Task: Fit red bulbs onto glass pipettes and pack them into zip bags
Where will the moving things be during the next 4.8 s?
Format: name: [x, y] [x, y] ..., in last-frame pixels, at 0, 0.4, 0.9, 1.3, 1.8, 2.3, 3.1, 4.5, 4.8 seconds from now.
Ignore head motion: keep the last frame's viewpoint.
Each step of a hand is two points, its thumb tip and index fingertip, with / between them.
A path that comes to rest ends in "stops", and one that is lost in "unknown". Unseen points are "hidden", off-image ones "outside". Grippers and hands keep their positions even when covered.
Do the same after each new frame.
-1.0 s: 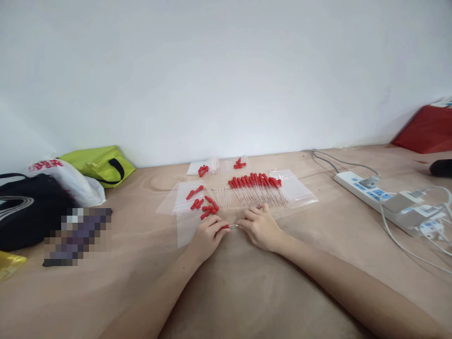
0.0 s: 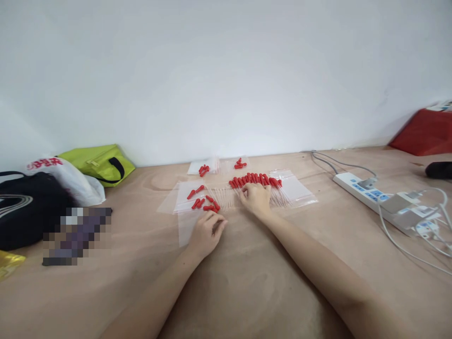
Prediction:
red rubber bulb: [191, 194] [191, 192] [192, 194] [223, 218] [224, 222] [227, 222] [229, 234] [268, 174] [278, 183]
clear glass pipette: hidden hidden hidden [248, 207] [241, 218] [240, 221] [242, 231] [275, 187] hidden
left hand: [224, 220]/[224, 223] [192, 192]/[190, 190] [198, 193]/[200, 189] [226, 223]/[220, 225] [227, 225]/[229, 219] [230, 222]/[234, 223] [235, 234]/[234, 236] [227, 229]/[230, 226] [228, 229]/[230, 228]
right hand: [243, 192]/[244, 193] [234, 193]/[235, 197] [239, 193]/[239, 193] [258, 212]/[247, 208] [248, 219]/[244, 220] [248, 220]/[242, 221] [248, 229]/[246, 233] [274, 187]/[270, 187] [277, 188]/[276, 188]

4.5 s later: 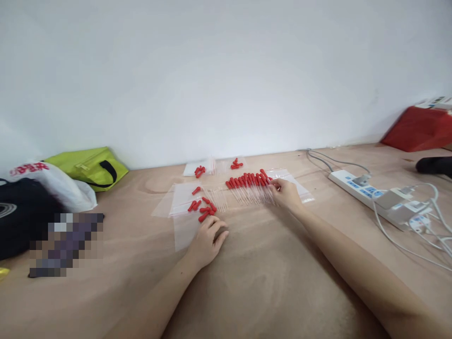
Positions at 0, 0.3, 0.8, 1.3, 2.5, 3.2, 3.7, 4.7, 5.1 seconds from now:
red rubber bulb: [264, 174] [275, 183] hidden hidden hidden hidden hidden hidden hidden
red rubber bulb: [196, 190] [196, 190] [196, 190] [196, 190] [230, 226] [228, 222] [229, 228] [225, 226] [238, 192]
clear glass pipette: hidden hidden hidden hidden [245, 217] [239, 220] [238, 225] [232, 226] [248, 200]
left hand: [225, 231]/[228, 229] [226, 231]/[228, 230] [226, 231]/[228, 231] [214, 216]/[214, 213] [231, 229]/[229, 229] [228, 223]/[231, 222] [233, 229]/[232, 231] [229, 226]/[229, 228] [224, 225]/[226, 218]
right hand: [271, 187]/[267, 187] [274, 188]/[273, 188] [240, 199]/[241, 201] [223, 195]/[227, 197] [249, 218]/[245, 218] [245, 224]/[241, 222] [245, 224]/[237, 225] [238, 228]/[232, 226] [250, 204]/[249, 205]

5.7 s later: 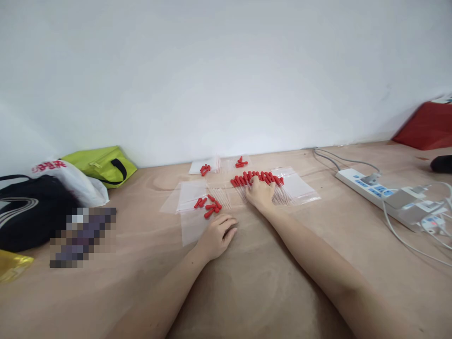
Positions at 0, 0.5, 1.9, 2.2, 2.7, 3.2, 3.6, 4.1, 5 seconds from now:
red rubber bulb: [208, 214] [208, 214] [230, 218] [230, 218] [232, 224] [229, 227] [230, 228] [234, 197] [226, 186]
clear glass pipette: hidden hidden [242, 216] [242, 216] [241, 220] [241, 224] [239, 226] [244, 207] [230, 195]
left hand: [236, 228]/[240, 225] [212, 211]/[210, 210] [231, 219]/[234, 217] [231, 219]/[233, 217] [235, 224]/[236, 226] [235, 226]/[233, 229] [235, 228]/[235, 229] [218, 212]/[214, 205] [216, 214]/[214, 207]
right hand: [249, 186]/[252, 183] [229, 193]/[233, 196] [251, 217]/[243, 215] [252, 216]/[242, 214] [252, 216]/[241, 218] [247, 223]/[244, 226] [243, 225]/[242, 230] [244, 208]/[243, 212] [227, 195]/[230, 195]

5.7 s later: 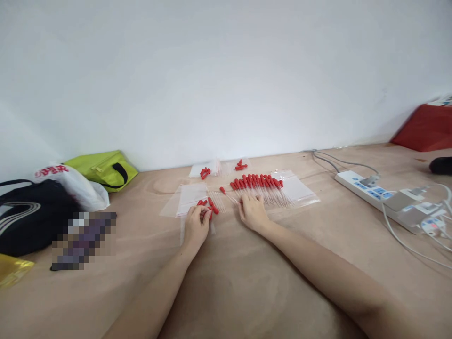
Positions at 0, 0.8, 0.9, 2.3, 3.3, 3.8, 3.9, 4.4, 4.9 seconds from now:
red rubber bulb: [206, 213] [225, 221] [227, 221] [232, 230] [237, 207] [269, 180] [269, 181] hidden hidden
left hand: [209, 210]/[209, 211] [231, 222]/[227, 222] [232, 223]/[227, 222] [239, 230]/[238, 232] [229, 223]/[227, 214] [216, 218]/[217, 212] [215, 218]/[216, 212] stops
right hand: [239, 203]/[240, 204] [255, 222]/[252, 223] [254, 223]/[250, 224] [253, 226]/[248, 228] [250, 221]/[251, 224] [269, 185]/[270, 185] [268, 185]/[269, 185] [228, 203]/[232, 204] [225, 201]/[231, 204]

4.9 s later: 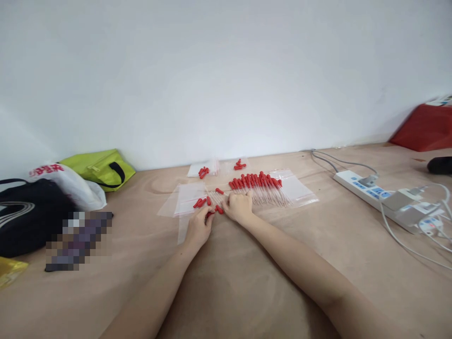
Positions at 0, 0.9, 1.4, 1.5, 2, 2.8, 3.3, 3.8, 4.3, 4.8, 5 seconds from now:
red rubber bulb: [209, 215] [228, 222] [230, 225] [230, 226] [233, 231] [233, 233] [232, 198] [228, 187] stops
clear glass pipette: hidden [248, 216] [243, 222] [242, 224] [242, 227] [241, 231] [243, 204] [233, 196] hidden hidden hidden
red rubber bulb: [219, 209] [219, 209] [219, 209] [219, 209] [219, 209] [219, 209] [219, 209] [216, 210] [216, 210] [223, 223] [227, 223]
left hand: [212, 215]/[215, 214] [228, 223]/[231, 220] [231, 226]/[235, 223] [231, 227]/[235, 225] [234, 230]/[236, 232] [236, 233]/[237, 235] [221, 218]/[220, 210] [221, 220]/[223, 211] [219, 215]/[218, 217] [225, 222]/[228, 219] [229, 223]/[229, 223]
right hand: [224, 201]/[230, 203] [260, 218]/[258, 221] [254, 222]/[251, 225] [253, 223]/[249, 226] [250, 224]/[249, 227] [245, 229]/[248, 235] [246, 208]/[245, 210] [233, 195]/[235, 195] [225, 198]/[226, 198] [257, 213]/[251, 212] [253, 218]/[243, 217]

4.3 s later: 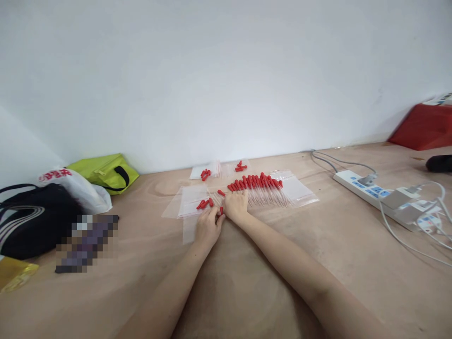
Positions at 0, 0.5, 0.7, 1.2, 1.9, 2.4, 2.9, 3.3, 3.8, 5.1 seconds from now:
red rubber bulb: [221, 210] [227, 222] [229, 222] [231, 226] [233, 229] [231, 227] [228, 187] hidden hidden hidden
clear glass pipette: hidden [249, 212] [243, 217] [241, 224] [241, 226] [238, 226] [236, 195] hidden hidden hidden
left hand: [222, 216]/[221, 218] [228, 222]/[231, 220] [232, 224]/[232, 223] [231, 226]/[235, 226] [235, 231]/[236, 232] [232, 228]/[234, 228] [219, 221]/[218, 214] [219, 221]/[219, 215] [209, 213]/[210, 210] [217, 219]/[227, 210]
right hand: [228, 199]/[229, 200] [259, 213]/[254, 212] [255, 218]/[246, 217] [250, 223]/[244, 223] [249, 225]/[246, 228] [242, 226]/[242, 230] [236, 195]/[236, 198] [232, 198]/[237, 202] [223, 199]/[227, 199] [256, 219]/[253, 220]

